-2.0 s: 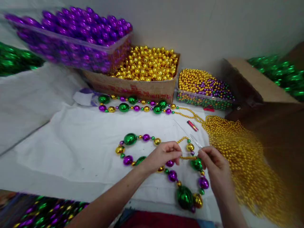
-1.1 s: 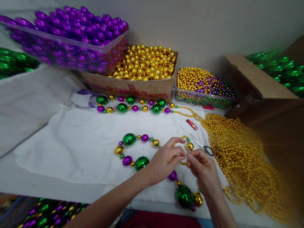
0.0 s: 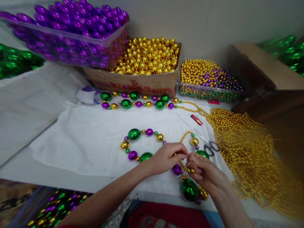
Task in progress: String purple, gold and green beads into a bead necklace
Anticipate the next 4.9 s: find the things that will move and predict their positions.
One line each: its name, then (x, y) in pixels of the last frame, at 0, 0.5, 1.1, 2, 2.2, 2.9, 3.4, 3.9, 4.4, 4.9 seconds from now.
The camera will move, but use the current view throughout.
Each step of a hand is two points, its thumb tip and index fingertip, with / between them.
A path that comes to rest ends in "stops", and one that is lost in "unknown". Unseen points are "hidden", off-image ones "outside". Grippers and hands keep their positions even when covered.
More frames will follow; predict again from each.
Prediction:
purple, gold and green bead necklace: (176, 169) (177, 169) (176, 169) (174, 170) (166, 167) (173, 171) (174, 171) (172, 159) (167, 162) (166, 161)
left hand: (185, 156)/(187, 157) (188, 155)/(186, 159) (186, 153)/(184, 151) (186, 159)/(183, 161) (186, 156)/(181, 157) (181, 161)/(179, 163) (180, 159)/(179, 164) (168, 165)/(168, 169) (164, 165)/(159, 171) (163, 176)/(160, 182)
right hand: (192, 156)/(193, 162) (189, 156)/(190, 163) (185, 160)/(187, 167) (188, 161)/(187, 164) (194, 160)/(191, 164) (182, 149)/(176, 146) (184, 155)/(183, 160) (197, 163)/(196, 168) (204, 166)/(204, 180) (195, 175)/(194, 192)

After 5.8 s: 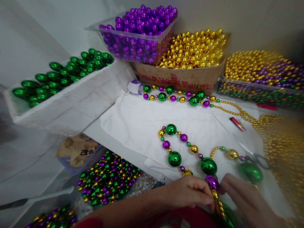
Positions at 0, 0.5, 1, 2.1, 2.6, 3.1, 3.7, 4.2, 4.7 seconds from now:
purple, gold and green bead necklace: (208, 168) (201, 155) (203, 152) (211, 130) (204, 132) (198, 135) (201, 145) (200, 150) (200, 153)
left hand: (217, 204)/(213, 212) (238, 89)/(243, 98) (198, 110)/(195, 114) unknown

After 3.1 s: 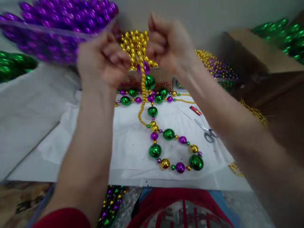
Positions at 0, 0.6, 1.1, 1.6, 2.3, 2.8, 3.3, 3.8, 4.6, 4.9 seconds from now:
purple, gold and green bead necklace: (164, 132) (169, 140) (171, 143) (170, 146) (173, 153) (177, 162) (172, 151) (172, 151) (170, 147) (172, 154)
left hand: (115, 44)/(118, 44) (150, 112)/(149, 115) (167, 130)/(167, 135) (167, 143)/(166, 145) (182, 192)/(176, 190) (191, 198)/(190, 193) (183, 166)/(177, 171) (180, 164)/(179, 166) (180, 164)/(180, 167) (177, 145)/(178, 149)
right hand: (160, 24)/(160, 28) (175, 106)/(180, 111) (180, 124)/(183, 128) (176, 126)/(178, 132) (184, 168)/(188, 182) (196, 166)/(200, 180) (195, 147)/(199, 155) (184, 154)/(187, 162) (184, 163)/(186, 169) (183, 145)/(183, 150)

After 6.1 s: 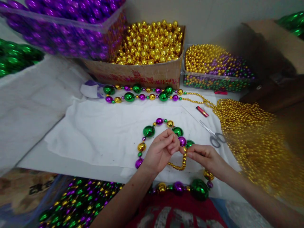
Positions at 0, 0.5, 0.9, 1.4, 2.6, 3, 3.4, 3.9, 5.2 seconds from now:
purple, gold and green bead necklace: (177, 163) (176, 161) (177, 161) (183, 131) (196, 151) (175, 168) (177, 166) (181, 172) (189, 178)
left hand: (176, 138)/(174, 142) (179, 140)/(175, 145) (182, 142)/(177, 149) (197, 164)/(195, 177) (177, 35)/(193, 64) (202, 130)/(190, 141) (200, 126)/(189, 133) (203, 164)/(192, 171) (212, 163)/(199, 173)
right hand: (186, 155)/(185, 160) (190, 158)/(188, 164) (191, 161)/(189, 165) (198, 149)/(201, 155) (186, 103)/(192, 117) (188, 150)/(191, 156) (189, 136)/(193, 135) (187, 162)/(183, 161) (195, 151)/(183, 146)

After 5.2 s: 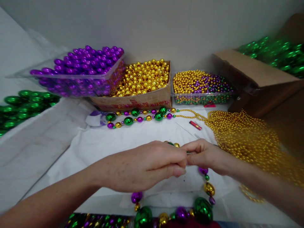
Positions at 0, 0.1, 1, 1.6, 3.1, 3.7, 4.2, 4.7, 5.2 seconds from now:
purple, gold and green bead necklace: (173, 190) (174, 191) (165, 173) (98, 89) hidden (172, 185) (179, 181) (185, 173) (186, 173)
left hand: (185, 173)/(177, 183) (187, 179)/(178, 193) (173, 91)/(161, 96) unknown
right hand: (181, 166)/(173, 162) (181, 169)/(173, 165) (165, 119)/(168, 121) unknown

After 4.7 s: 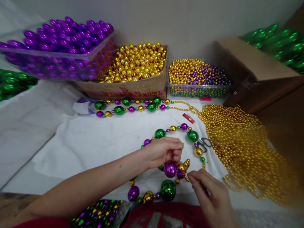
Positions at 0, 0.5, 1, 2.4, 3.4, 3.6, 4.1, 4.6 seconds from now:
purple, gold and green bead necklace: (169, 166) (172, 165) (174, 164) (167, 161) (164, 160) stops
left hand: (187, 147)/(180, 148) (172, 160)/(167, 162) (180, 175)/(176, 176) (167, 160)/(173, 155) (177, 171)/(175, 173) (174, 161)/(172, 166) (173, 162)/(172, 166) (173, 174)/(175, 170)
right hand: (190, 181)/(186, 181) (180, 172)/(185, 154) (186, 175)/(180, 163) (179, 161)/(178, 162) (176, 163)/(174, 165) (173, 168)/(176, 168) (174, 172)/(171, 175) (175, 171)/(175, 178)

